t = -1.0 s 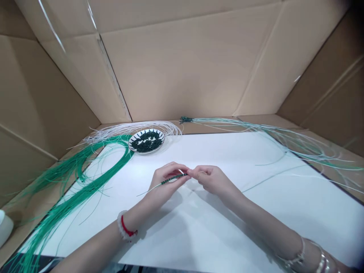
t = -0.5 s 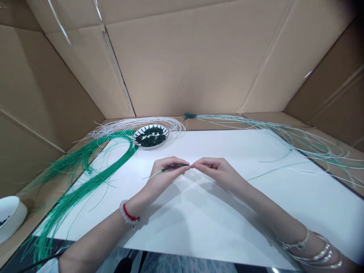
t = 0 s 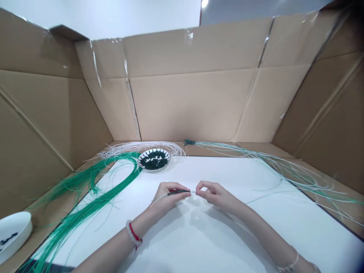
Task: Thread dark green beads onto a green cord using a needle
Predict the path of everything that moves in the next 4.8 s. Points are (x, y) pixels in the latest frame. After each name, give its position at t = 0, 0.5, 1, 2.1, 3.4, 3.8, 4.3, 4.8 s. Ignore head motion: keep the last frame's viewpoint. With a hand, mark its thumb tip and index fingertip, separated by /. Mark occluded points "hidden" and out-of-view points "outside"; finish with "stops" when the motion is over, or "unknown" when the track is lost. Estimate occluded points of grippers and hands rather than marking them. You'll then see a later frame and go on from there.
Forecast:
thin white needle strand with dark green beads: (179, 192) (180, 195) (182, 190) (177, 194) (185, 186) (177, 188) (182, 186) (188, 176)
left hand: (192, 192)/(189, 192) (193, 198)/(192, 196) (190, 196)/(190, 186) (192, 195)/(193, 195) (187, 193)/(187, 181) (187, 189)/(186, 188) (188, 195)/(187, 182) (174, 181)/(177, 177)
right hand: (193, 189)/(197, 196) (196, 190)/(205, 198) (201, 184)/(205, 191) (197, 189)/(203, 195) (203, 181)/(201, 183) (198, 186)/(196, 188) (202, 181)/(198, 182) (207, 175)/(202, 175)

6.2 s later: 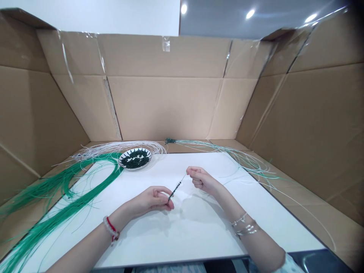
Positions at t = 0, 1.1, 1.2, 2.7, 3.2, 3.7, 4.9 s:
left hand: (171, 200)/(172, 201) (164, 196)/(165, 196) (164, 196)/(165, 197) (176, 126)/(177, 117) unknown
right hand: (184, 172)/(181, 172) (179, 191)/(183, 195) (179, 192)/(183, 195) (210, 142)/(208, 134) unknown

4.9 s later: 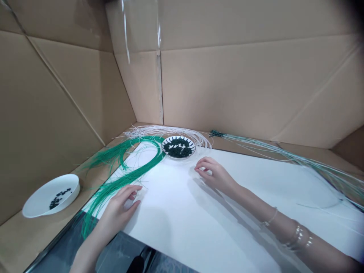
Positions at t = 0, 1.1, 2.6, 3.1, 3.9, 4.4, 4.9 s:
single green cord: hidden hidden (296, 198) (316, 224) (276, 210) (225, 182) (224, 182)
left hand: (139, 198)/(142, 190) (165, 203)/(162, 189) (182, 176)/(182, 171) (182, 186)/(177, 200) (220, 204)/(221, 191) (228, 222)/(231, 245) (211, 217)/(218, 227)
right hand: (197, 170)/(196, 171) (206, 212)/(199, 210) unknown

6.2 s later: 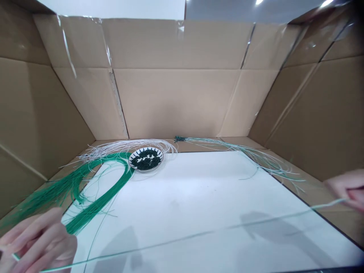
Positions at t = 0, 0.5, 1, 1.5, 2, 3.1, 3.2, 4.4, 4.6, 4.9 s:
single green cord: hidden (218, 248) (178, 243) (176, 237) (179, 234) (207, 254) (207, 253) (207, 256) (198, 252) (188, 244)
small pinch of dark green beads: hidden hidden hidden hidden (145, 157) (177, 190) stops

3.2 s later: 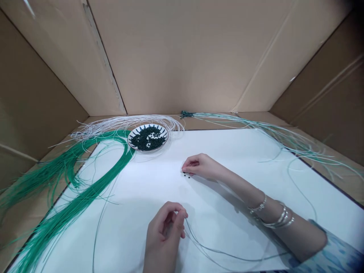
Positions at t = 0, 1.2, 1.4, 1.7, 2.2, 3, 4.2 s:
single green cord: (227, 254) (227, 257) (214, 248) (199, 234) (203, 237) (203, 235) (210, 245)
small pinch of dark green beads: hidden hidden hidden hidden hidden (148, 138) (165, 132)
left hand: (185, 207)/(185, 218) (188, 210)/(187, 221) (187, 210)/(188, 219) (188, 206)/(190, 215) (188, 209)/(194, 213) (188, 209)/(194, 213) (189, 206)/(188, 213)
right hand: (180, 170)/(181, 172) (190, 158)/(190, 158) (166, 145)/(166, 144) (151, 143)/(149, 139) (150, 142)/(150, 139) (145, 141)/(146, 138) (163, 134)/(162, 132)

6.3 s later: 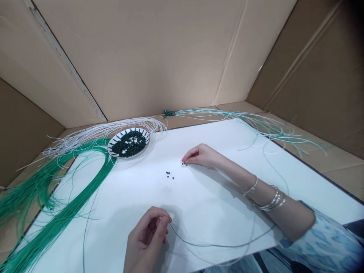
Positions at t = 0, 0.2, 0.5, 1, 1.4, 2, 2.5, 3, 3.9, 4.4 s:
right hand: (182, 160)/(183, 161) (183, 159)/(183, 160) (183, 159)/(183, 160) (184, 159)/(183, 159) (185, 159)/(184, 159) (185, 159)/(185, 159) (186, 159)/(186, 160) (187, 149)/(185, 150) (187, 154)/(186, 155) (187, 154)/(186, 154)

